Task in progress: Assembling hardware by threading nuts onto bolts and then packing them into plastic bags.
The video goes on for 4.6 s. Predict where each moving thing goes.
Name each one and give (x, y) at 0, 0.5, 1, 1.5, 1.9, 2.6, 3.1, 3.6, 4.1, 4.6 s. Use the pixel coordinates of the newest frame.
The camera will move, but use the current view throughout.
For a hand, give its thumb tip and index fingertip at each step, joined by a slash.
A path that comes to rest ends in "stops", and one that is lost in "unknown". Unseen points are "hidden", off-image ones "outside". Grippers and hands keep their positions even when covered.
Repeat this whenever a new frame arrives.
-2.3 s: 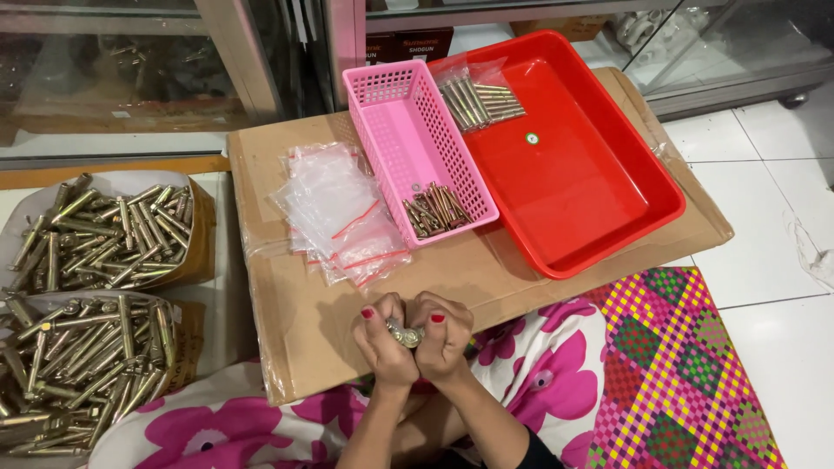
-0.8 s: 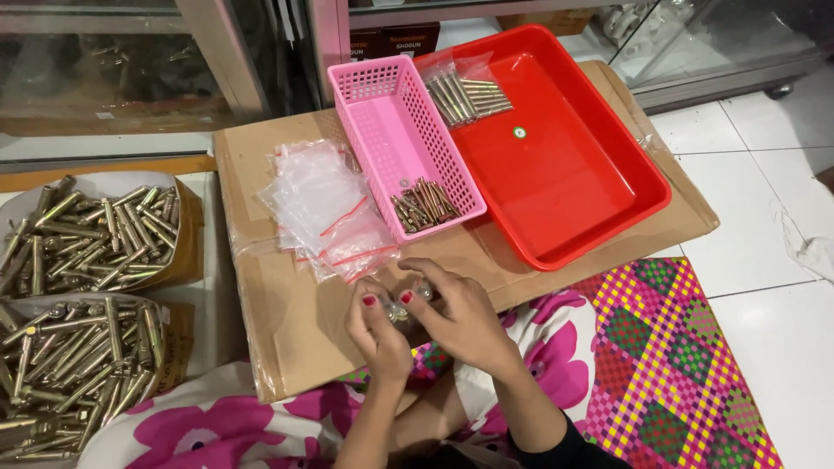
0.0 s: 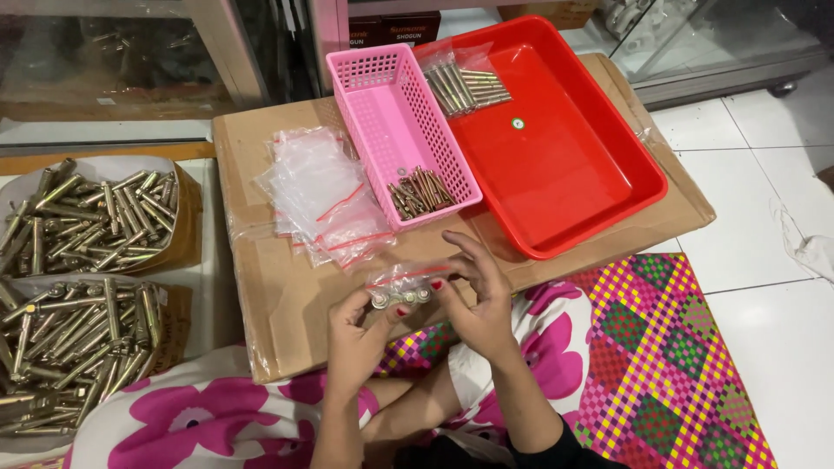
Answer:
clear zip bag of bolts: (401, 289) (406, 281) (412, 282) (416, 285) (419, 285) (411, 294) (412, 294) (405, 272) (485, 168) (458, 68)
left hand: (407, 311)/(402, 298) (400, 313)/(395, 292) (407, 305)/(402, 292) (411, 307)/(408, 290) (406, 305)/(405, 291) (423, 317)/(410, 305) (415, 315)/(403, 304) (394, 287)/(398, 278) (456, 141)/(459, 151) (434, 43)/(438, 33)
right hand: (438, 289)/(449, 235) (429, 291)/(425, 271) (434, 291)/(427, 278) (415, 305)/(424, 278) (422, 299)/(424, 273) (435, 304)/(434, 282) (435, 298)/(431, 287) (415, 301)/(417, 264) (490, 187)/(507, 150) (476, 81)/(484, 59)

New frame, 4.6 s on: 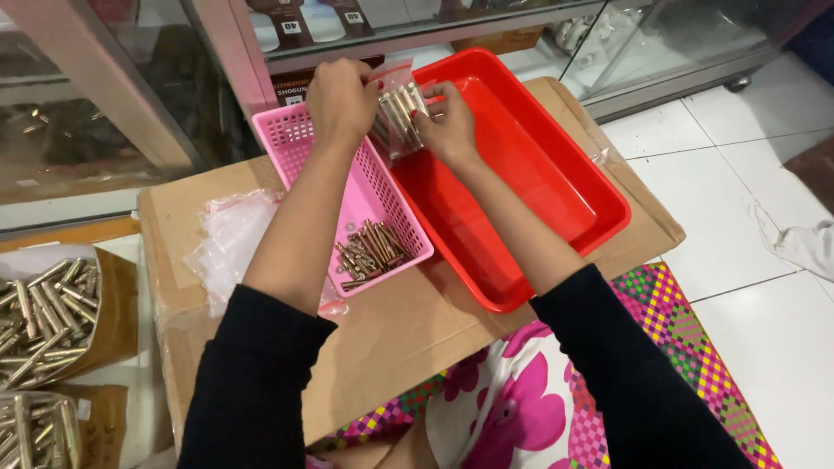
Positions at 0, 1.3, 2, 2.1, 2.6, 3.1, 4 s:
left hand: (369, 86)/(372, 76) (351, 96)/(335, 82) (347, 94)/(328, 80) (348, 93)/(329, 80) (311, 67)/(297, 39) (242, 135)/(240, 133) (283, 164)/(268, 159)
right hand: (422, 119)/(427, 95) (385, 145)/(379, 106) (408, 176)/(379, 141) (423, 180)/(387, 148) (327, 468)/(327, 436) outside (312, 371)/(303, 363)

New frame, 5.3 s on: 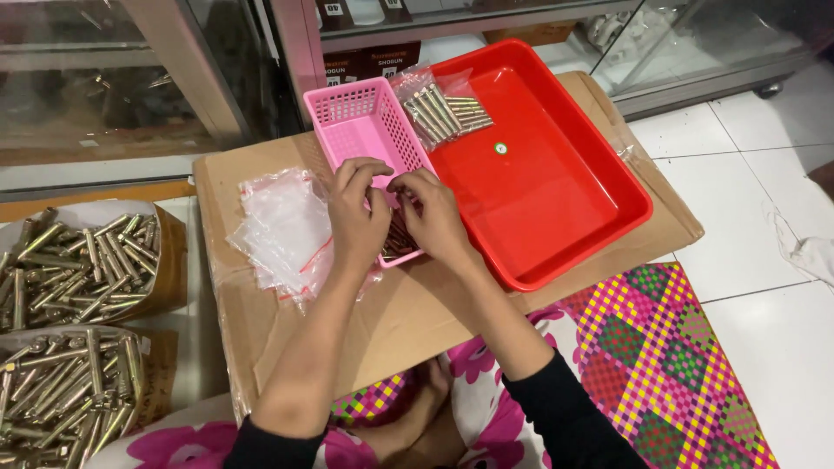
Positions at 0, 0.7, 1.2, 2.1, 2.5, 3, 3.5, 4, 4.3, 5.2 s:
brass-coloured threaded bolt: hidden (415, 164) (375, 172) (370, 172) (361, 171) (356, 175) (355, 176) (359, 173) (361, 169) (364, 157)
brass-coloured metal sleeve: hidden hidden hidden hidden (411, 148) (395, 152) (377, 154) (367, 168) (354, 174) (355, 164)
left hand: (368, 195)/(393, 178) (389, 175)/(373, 148) (370, 170)/(381, 165) (358, 188)/(364, 149) (356, 187)/(357, 159) (350, 188)/(353, 163) (356, 187)/(332, 137) (357, 185)/(318, 130) (374, 193)/(353, 139) (352, 181)/(356, 158)
right hand: (404, 199)/(390, 192) (446, 170)/(448, 167) (398, 184)/(402, 170) (405, 161)/(405, 145) (413, 153)/(397, 136) (396, 144)/(405, 113) (379, 162)/(391, 136) (384, 160)/(376, 151) (379, 159)/(369, 147) (401, 146)/(387, 124)

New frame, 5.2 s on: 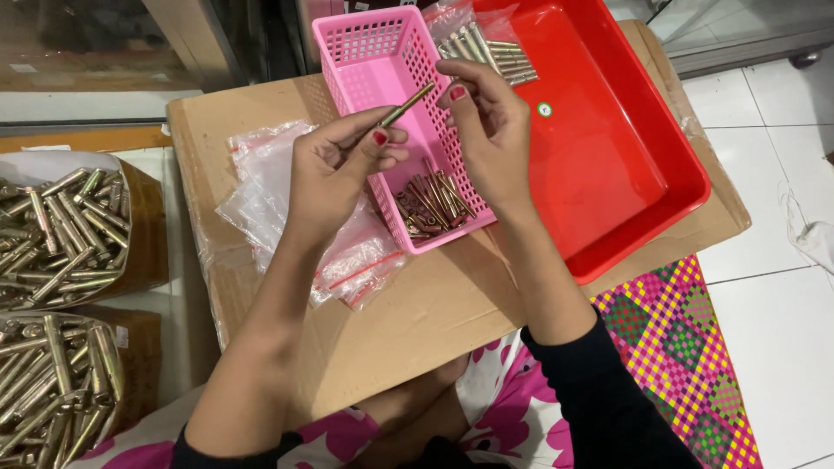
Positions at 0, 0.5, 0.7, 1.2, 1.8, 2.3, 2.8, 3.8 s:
brass-coloured threaded bolt: (403, 108) (388, 101) (387, 102) (382, 102) (379, 104) (373, 98) (368, 97) (379, 113)
brass-coloured metal sleeve: (391, 117) (375, 112) (374, 112) (371, 112) (368, 115) (362, 108) (358, 107) (367, 120)
left hand: (386, 140)/(391, 108) (364, 120)/(377, 98) (364, 120)/(377, 100) (360, 120)/(373, 100) (357, 123)/(370, 105) (359, 125)/(363, 101) (354, 125)/(358, 99) (365, 133)/(371, 109)
right hand: (453, 97)/(439, 65) (413, 201)/(404, 187) (415, 200)/(405, 186) (426, 169)/(411, 148) (423, 221)/(402, 176) (422, 152)/(397, 127) (451, 135)/(441, 126) (439, 99)/(443, 80)

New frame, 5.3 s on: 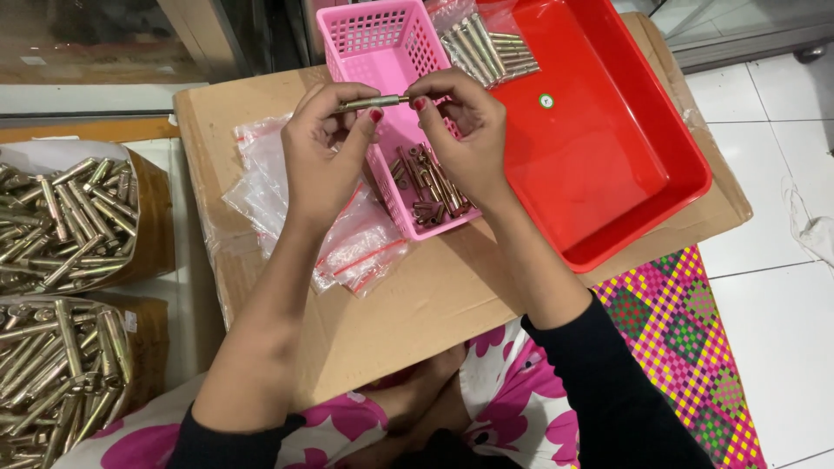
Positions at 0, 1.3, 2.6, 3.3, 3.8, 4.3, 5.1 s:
brass-coloured threaded bolt: (373, 102) (363, 99) (373, 112) (355, 105) (359, 108) (368, 108) (367, 113)
short silvery metal sleeve: (386, 100) (376, 97) (381, 110) (362, 101) (366, 104) (377, 105) (379, 111)
small metal washer: hidden hidden (396, 106) (374, 94) (379, 99) (389, 101) (392, 110)
left hand: (379, 117)/(377, 97) (370, 110)/(368, 96) (370, 124)/(379, 114) (354, 110)/(368, 105) (358, 114)/(369, 109) (365, 119)/(373, 109) (369, 125)/(376, 116)
right hand: (417, 106)/(413, 88) (422, 183)/(413, 166) (400, 125)/(399, 98) (419, 150)/(412, 142) (416, 149)/(404, 132) (411, 115)/(398, 100) (402, 120)/(401, 97)

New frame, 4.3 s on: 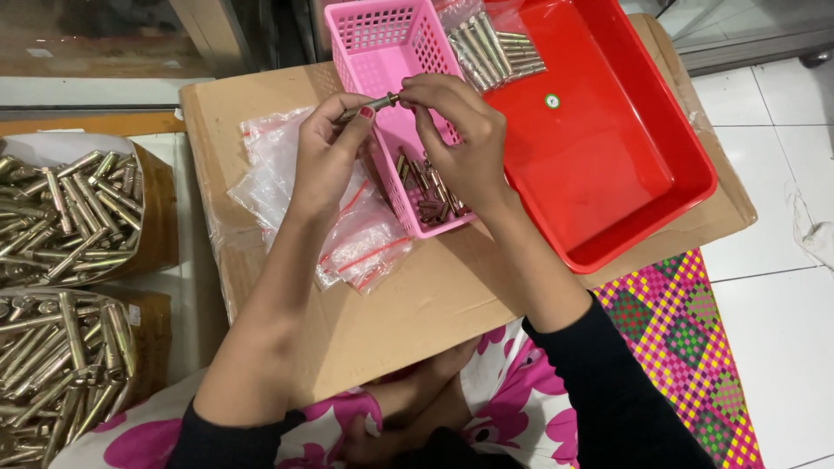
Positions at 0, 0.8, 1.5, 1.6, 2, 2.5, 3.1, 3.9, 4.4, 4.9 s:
short silvery metal sleeve: (380, 103) (382, 109) (389, 110) (394, 114) (384, 106) (394, 110) stops
small metal washer: (392, 99) (395, 108) (403, 111) (408, 114) (396, 105) (406, 110) stops
small hex nut: (403, 96) (403, 106) (411, 109) (415, 113) (404, 105) (414, 110) (406, 109) stops
right hand: (414, 113)/(402, 98) (405, 118)/(404, 94) (409, 114)/(410, 101) (416, 110)/(417, 115) (428, 115)/(416, 83) (417, 110)/(418, 119) (424, 117)/(409, 91) (421, 115)/(416, 102) (419, 126)/(415, 95) (425, 122)/(416, 90)

